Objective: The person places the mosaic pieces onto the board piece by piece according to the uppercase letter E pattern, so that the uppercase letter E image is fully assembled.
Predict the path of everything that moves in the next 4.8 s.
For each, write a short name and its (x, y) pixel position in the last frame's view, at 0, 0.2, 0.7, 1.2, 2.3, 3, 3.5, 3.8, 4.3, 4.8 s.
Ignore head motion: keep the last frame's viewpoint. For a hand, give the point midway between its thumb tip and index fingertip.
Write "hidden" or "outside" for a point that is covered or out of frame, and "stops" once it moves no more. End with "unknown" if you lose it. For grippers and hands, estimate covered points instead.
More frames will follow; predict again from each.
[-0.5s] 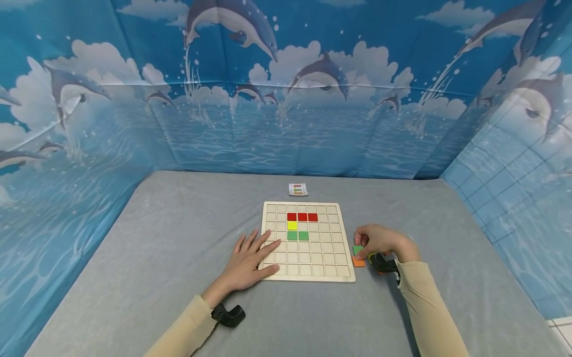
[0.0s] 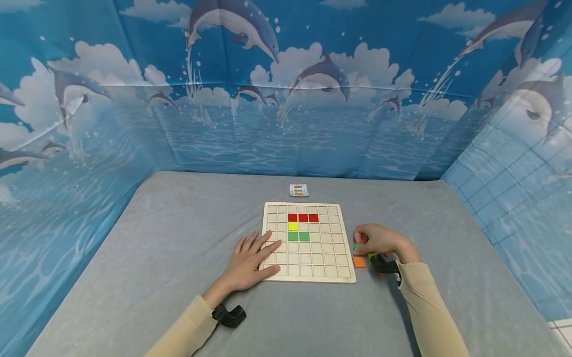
green square tile: (357, 247) (352, 238) (329, 227) (318, 233) stops
right hand: (365, 247) (361, 240) (335, 229) (327, 234) (327, 235) (335, 232) (366, 252) (375, 259) (381, 263) (380, 259)

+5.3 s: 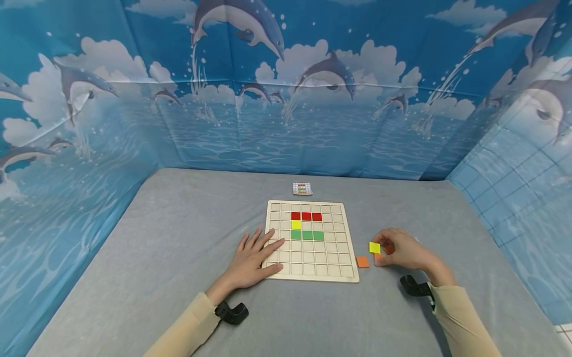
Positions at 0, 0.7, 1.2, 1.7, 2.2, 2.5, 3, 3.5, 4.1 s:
yellow square tile: (375, 248) (371, 244) (353, 242) (315, 246) (300, 245) stops
right hand: (381, 253) (379, 244) (363, 244) (324, 246) (308, 244) (306, 243) (307, 245) (308, 248) (339, 254)

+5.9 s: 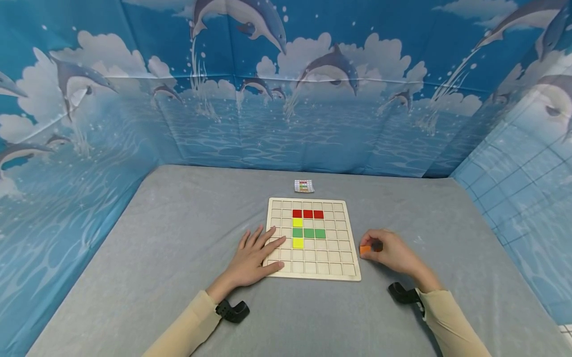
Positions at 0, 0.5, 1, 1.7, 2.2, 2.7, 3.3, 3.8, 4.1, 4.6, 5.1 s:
orange square tile: (366, 249) (353, 244) (312, 252) (298, 252) stops
orange square tile: (381, 255) (381, 255) (381, 255) (381, 255) (381, 255) (381, 255) (381, 255) (381, 255) (380, 258) (378, 258) (340, 254)
right hand: (369, 253) (356, 246) (321, 251) (307, 252) (307, 253) (310, 257) (368, 254) (387, 259) (387, 260) (381, 259) (346, 257)

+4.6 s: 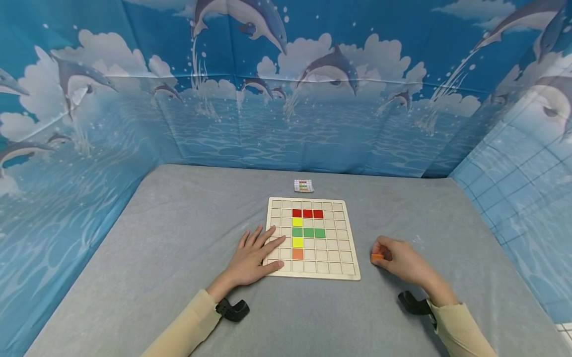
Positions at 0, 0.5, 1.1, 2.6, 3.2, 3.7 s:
orange square tile: (377, 257) (339, 253) (310, 253) stops
right hand: (381, 258) (345, 256) (319, 254) (326, 257) (377, 239) unknown

